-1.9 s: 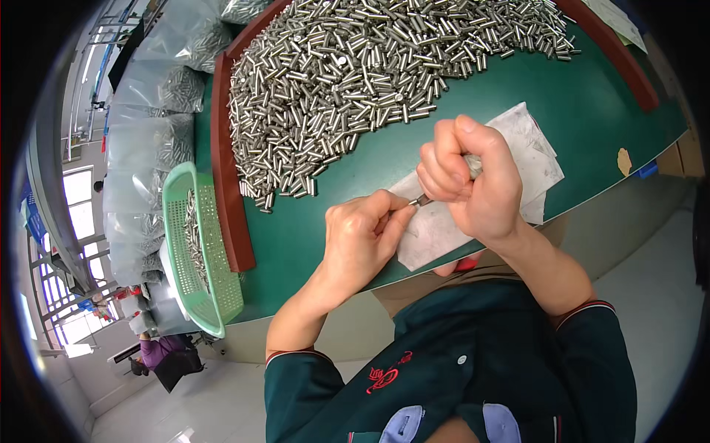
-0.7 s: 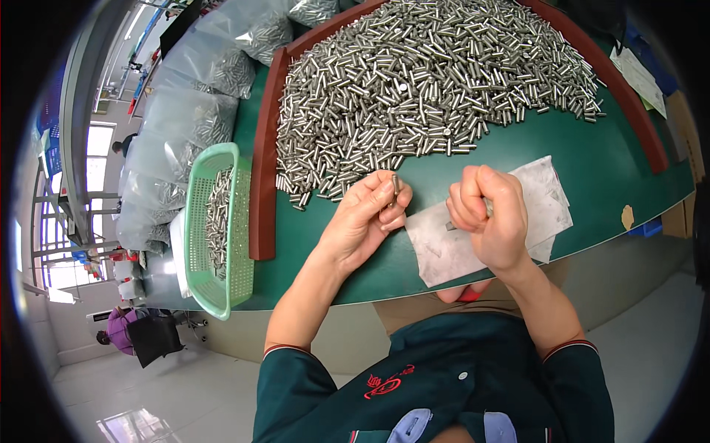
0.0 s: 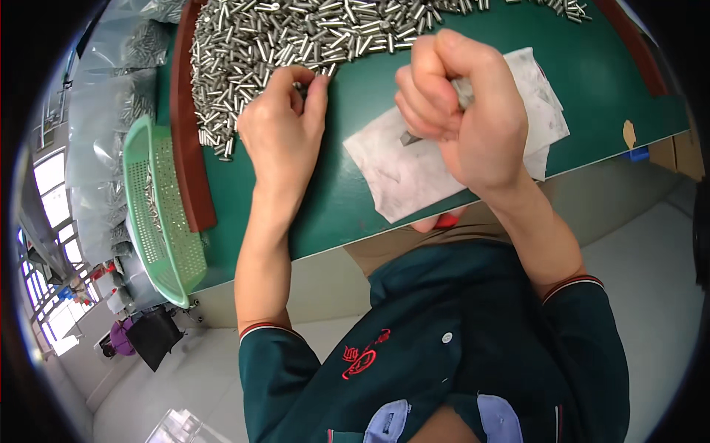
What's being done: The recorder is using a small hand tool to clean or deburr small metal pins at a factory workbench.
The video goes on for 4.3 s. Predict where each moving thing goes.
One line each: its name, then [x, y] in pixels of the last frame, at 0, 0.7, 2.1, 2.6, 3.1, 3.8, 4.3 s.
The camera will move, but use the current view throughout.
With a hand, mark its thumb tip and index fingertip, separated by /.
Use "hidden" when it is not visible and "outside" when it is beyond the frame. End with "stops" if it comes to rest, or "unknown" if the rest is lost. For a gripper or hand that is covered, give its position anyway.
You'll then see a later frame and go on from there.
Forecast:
left hand: [321, 83]/[306, 87] [332, 111]/[318, 113] [324, 100]/[323, 111] [306, 95]/[312, 97] [315, 99]/[329, 91] [322, 96]/[318, 92] [320, 89]/[317, 91]
right hand: [441, 37]/[453, 106] [459, 52]/[465, 122] unknown

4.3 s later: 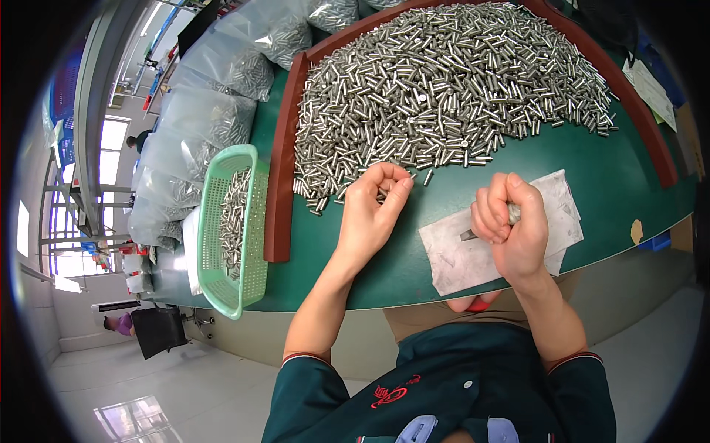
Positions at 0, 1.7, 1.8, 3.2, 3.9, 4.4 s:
left hand: [406, 179]/[403, 179] [386, 173]/[405, 170] [386, 171]/[404, 170] [411, 179]/[417, 184] [399, 171]/[411, 178] [380, 171]/[388, 176]

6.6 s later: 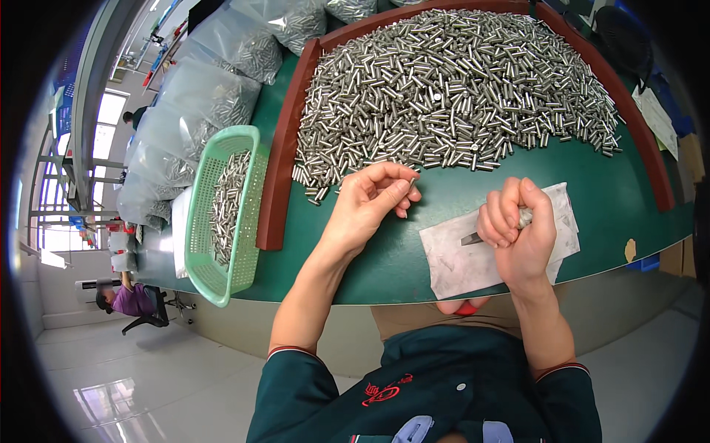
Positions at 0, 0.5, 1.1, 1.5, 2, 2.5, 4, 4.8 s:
metal deburring tool with wrapped handle: hidden [512, 225] [504, 227] [501, 228] [496, 228] [492, 228] hidden [492, 225]
small steel pin: [412, 184] [454, 230] [457, 233] [457, 234] [458, 232] [431, 201] [434, 198] hidden
left hand: [406, 184]/[413, 180] [444, 237]/[449, 226] [444, 237]/[446, 232] [444, 237]/[446, 232] [446, 237]/[448, 234] [426, 200]/[435, 198] [425, 206]/[421, 204] unknown

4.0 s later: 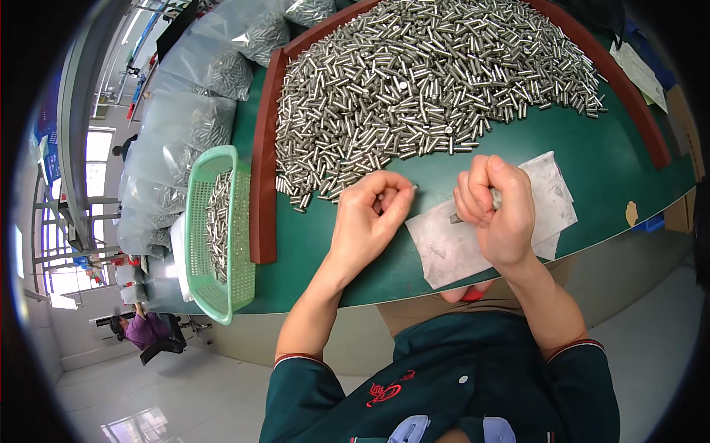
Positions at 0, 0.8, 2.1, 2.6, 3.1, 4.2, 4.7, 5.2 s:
metal deburring tool with wrapped handle: hidden [473, 207] [458, 208] [462, 207] [462, 208] hidden [464, 209] [466, 207]
small steel pin: [414, 187] hidden [390, 185] hidden hidden hidden hidden hidden

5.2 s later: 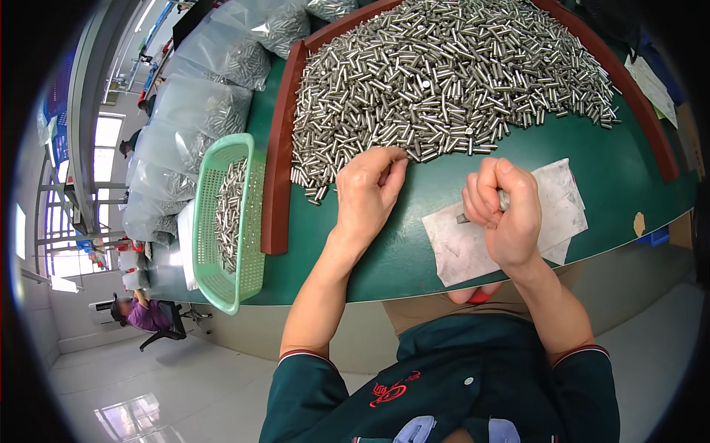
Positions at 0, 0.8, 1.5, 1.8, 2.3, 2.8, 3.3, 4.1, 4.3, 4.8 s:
small steel pin: hidden hidden [412, 170] [397, 161] [390, 163] [388, 169] hidden hidden hidden hidden
left hand: [396, 165]/[397, 158] [407, 180]/[402, 178] [410, 177]/[408, 168] [395, 163]/[398, 164] [382, 157]/[383, 174] [378, 161]/[392, 168] [367, 173]/[365, 172] [381, 182]/[379, 185] [372, 173]/[376, 173] [378, 180]/[377, 181]

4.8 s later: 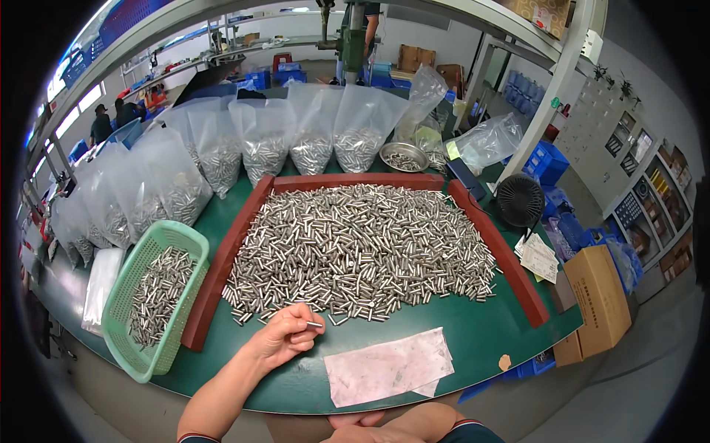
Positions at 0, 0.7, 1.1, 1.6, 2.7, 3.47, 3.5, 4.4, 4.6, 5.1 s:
metal deburring tool with wrapped handle: hidden hidden hidden [380, 376] [379, 364] [383, 364] stops
left hand: [302, 323]/[301, 324] [304, 319]/[302, 321] [316, 330]/[320, 322] [306, 314]/[318, 299] [286, 300]/[279, 312] [300, 312]/[307, 312] [299, 310]/[306, 312] [312, 318]/[319, 319] [299, 310]/[308, 322] [307, 323]/[305, 315]
right hand: outside outside outside [370, 386]/[361, 390] [374, 361]/[366, 365] [375, 360]/[368, 364] [375, 360]/[368, 364] [379, 360]/[372, 361] [385, 359]/[376, 360] [389, 355]/[377, 357]

